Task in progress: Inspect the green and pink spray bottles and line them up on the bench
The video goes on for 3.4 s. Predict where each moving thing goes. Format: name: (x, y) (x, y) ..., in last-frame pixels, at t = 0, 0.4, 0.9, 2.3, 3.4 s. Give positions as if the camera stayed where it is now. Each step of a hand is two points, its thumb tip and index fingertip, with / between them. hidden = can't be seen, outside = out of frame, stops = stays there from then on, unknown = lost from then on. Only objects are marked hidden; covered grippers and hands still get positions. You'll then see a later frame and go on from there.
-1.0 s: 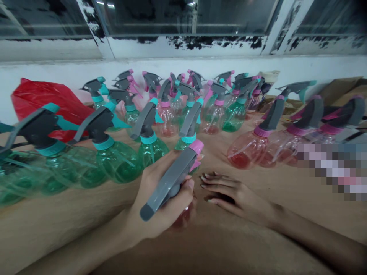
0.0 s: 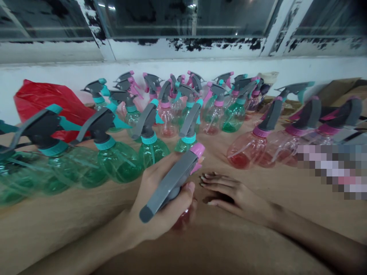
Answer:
pink spray bottle with grey head: (178, 194) (183, 192) (231, 190) (221, 137) (221, 136)
left hand: (189, 182)/(202, 173) (196, 178)/(201, 165) (262, 189)/(243, 157) (199, 222)/(208, 192) (234, 188)/(242, 176)
right hand: (212, 206)/(201, 187) (211, 223)/(201, 180) (216, 232)/(216, 194) (214, 147)/(221, 121) (247, 145)/(253, 132)

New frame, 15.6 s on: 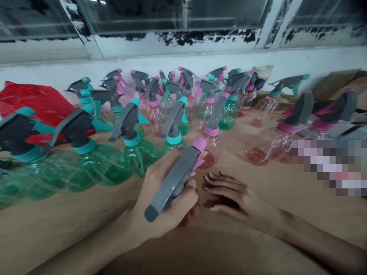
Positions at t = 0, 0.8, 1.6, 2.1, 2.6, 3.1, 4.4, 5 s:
pink spray bottle with grey head: (182, 189) (246, 187) (245, 138) (242, 133) (242, 136) stops
pink spray bottle with grey head: (279, 135) (279, 135) (279, 135) (279, 135) (279, 135) (280, 135) (156, 199) (157, 203)
left hand: (188, 182)/(196, 176) (279, 180)/(268, 154) (224, 204)/(234, 190) (231, 208)/(241, 190) (231, 206)/(240, 190) (241, 193)/(248, 184) (168, 185)/(169, 178) (169, 193)/(180, 175)
right hand: (215, 211)/(205, 192) (234, 228)/(234, 187) (243, 149)/(249, 129) (244, 145)/(251, 122) (286, 133)/(294, 123) (281, 140)/(285, 135) (174, 238)/(171, 189) (196, 208)/(187, 191)

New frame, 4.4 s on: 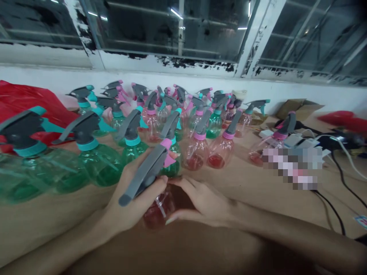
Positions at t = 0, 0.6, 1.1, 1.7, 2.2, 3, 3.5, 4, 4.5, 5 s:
left hand: (165, 175)/(167, 169) (166, 181)/(176, 166) (165, 181)/(175, 171) (165, 181)/(172, 169) (166, 179)/(170, 170) (166, 179)/(173, 166) (165, 180)/(175, 167) (162, 180)/(161, 178) (165, 180)/(169, 166) (165, 179)/(170, 166)
right hand: (168, 223)/(165, 185) (187, 205)/(179, 190) (187, 207)/(179, 189) (189, 209)/(179, 189) (189, 206)/(179, 190) (190, 206)/(183, 187) stops

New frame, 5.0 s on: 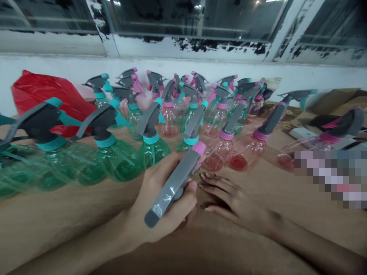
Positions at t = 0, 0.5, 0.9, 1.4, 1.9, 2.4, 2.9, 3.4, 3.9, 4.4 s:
left hand: (190, 187)/(198, 172) (188, 189)/(197, 178) (190, 190)/(190, 187) (188, 188)/(195, 176) (189, 183)/(197, 170) (189, 182)/(197, 170) (188, 186)/(199, 175) (186, 184)/(188, 184) (189, 182)/(196, 169) (189, 180)/(194, 171)

